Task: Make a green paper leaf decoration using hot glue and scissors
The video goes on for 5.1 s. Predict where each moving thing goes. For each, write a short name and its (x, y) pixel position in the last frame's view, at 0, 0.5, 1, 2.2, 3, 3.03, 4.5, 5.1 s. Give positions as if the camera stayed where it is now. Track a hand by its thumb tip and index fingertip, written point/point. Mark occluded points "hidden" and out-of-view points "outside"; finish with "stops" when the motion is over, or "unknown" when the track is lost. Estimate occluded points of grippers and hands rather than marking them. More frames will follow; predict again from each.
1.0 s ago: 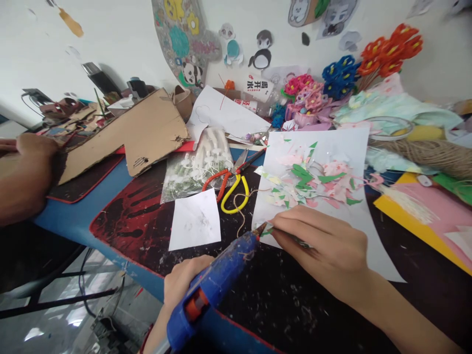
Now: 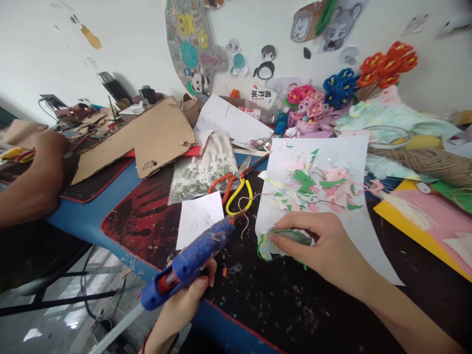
green paper leaf decoration: (280, 242) (285, 241) (286, 241) (289, 248) stops
right hand: (272, 233)/(271, 241) (275, 228)/(278, 236) (278, 226)/(278, 235) (274, 242)/(277, 252) (273, 241)/(276, 249) (274, 241)/(276, 249) (277, 242)/(277, 250) (277, 243)/(278, 252)

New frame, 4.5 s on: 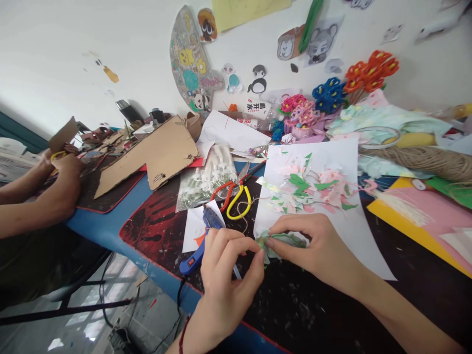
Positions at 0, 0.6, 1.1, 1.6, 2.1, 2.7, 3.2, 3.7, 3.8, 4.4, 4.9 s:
left hand: (252, 246)/(259, 255) (255, 240)/(252, 232) (254, 243)/(248, 242) (252, 247)/(261, 254) (255, 236)/(244, 233) (254, 235)/(245, 232) (259, 239)/(259, 239) (258, 239)/(258, 248) (259, 239)/(258, 249) (254, 235)/(257, 248) (262, 229)/(267, 244)
right hand: (267, 240)/(267, 246) (266, 240)/(268, 248) (265, 243)/(267, 252) (265, 242)/(268, 252) (266, 243)/(268, 254) (268, 245)/(271, 258) (267, 246)/(270, 259) (266, 251)/(270, 264) (266, 250)/(269, 263) (266, 252)/(270, 262) (270, 246)/(272, 252)

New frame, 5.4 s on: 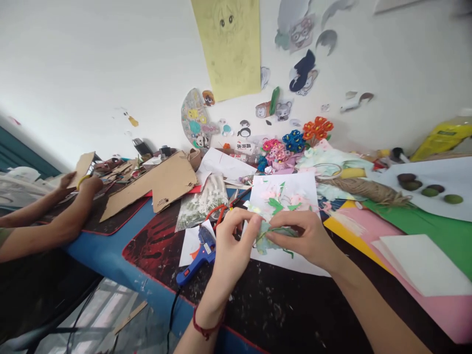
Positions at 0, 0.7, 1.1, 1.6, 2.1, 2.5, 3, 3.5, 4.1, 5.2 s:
green paper leaf decoration: (274, 237) (282, 237) (280, 237) (278, 239) (277, 240) (278, 237) (275, 239) (275, 235) (274, 231) (280, 220)
left hand: (257, 215)/(263, 226) (267, 216)/(268, 220) (269, 221)/(268, 227) (261, 217)/(263, 232) (269, 225)/(266, 233) (267, 234)/(263, 232) (262, 233)/(260, 236) (259, 239)/(258, 249) (268, 239)/(264, 237) unknown
right hand: (265, 234)/(268, 239) (272, 233)/(275, 239) (271, 234)/(273, 239) (270, 238)/(272, 241) (268, 237)/(268, 242) (266, 236)/(270, 242) (265, 236)/(272, 244) (271, 228)/(274, 233) (267, 225)/(269, 232) (276, 209)/(286, 216)

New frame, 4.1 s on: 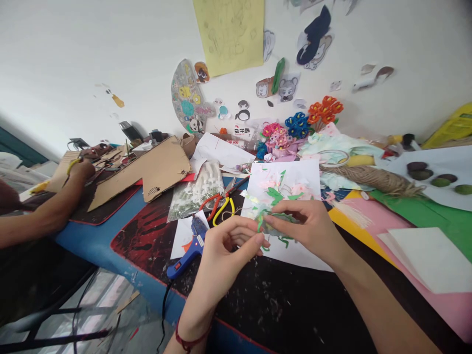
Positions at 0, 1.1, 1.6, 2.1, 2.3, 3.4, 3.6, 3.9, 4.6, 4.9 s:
green paper leaf decoration: (274, 225) (281, 212) (283, 212) (285, 202) (295, 197) (302, 214) stops
right hand: (265, 218)/(268, 225) (276, 200)/(287, 208) (275, 201)/(287, 208) (284, 191)/(293, 199) (298, 187)/(304, 194) (293, 210)/(296, 214) (296, 206)/(297, 215) (299, 205)/(298, 216) (300, 210)/(300, 219) (302, 211)/(301, 219)

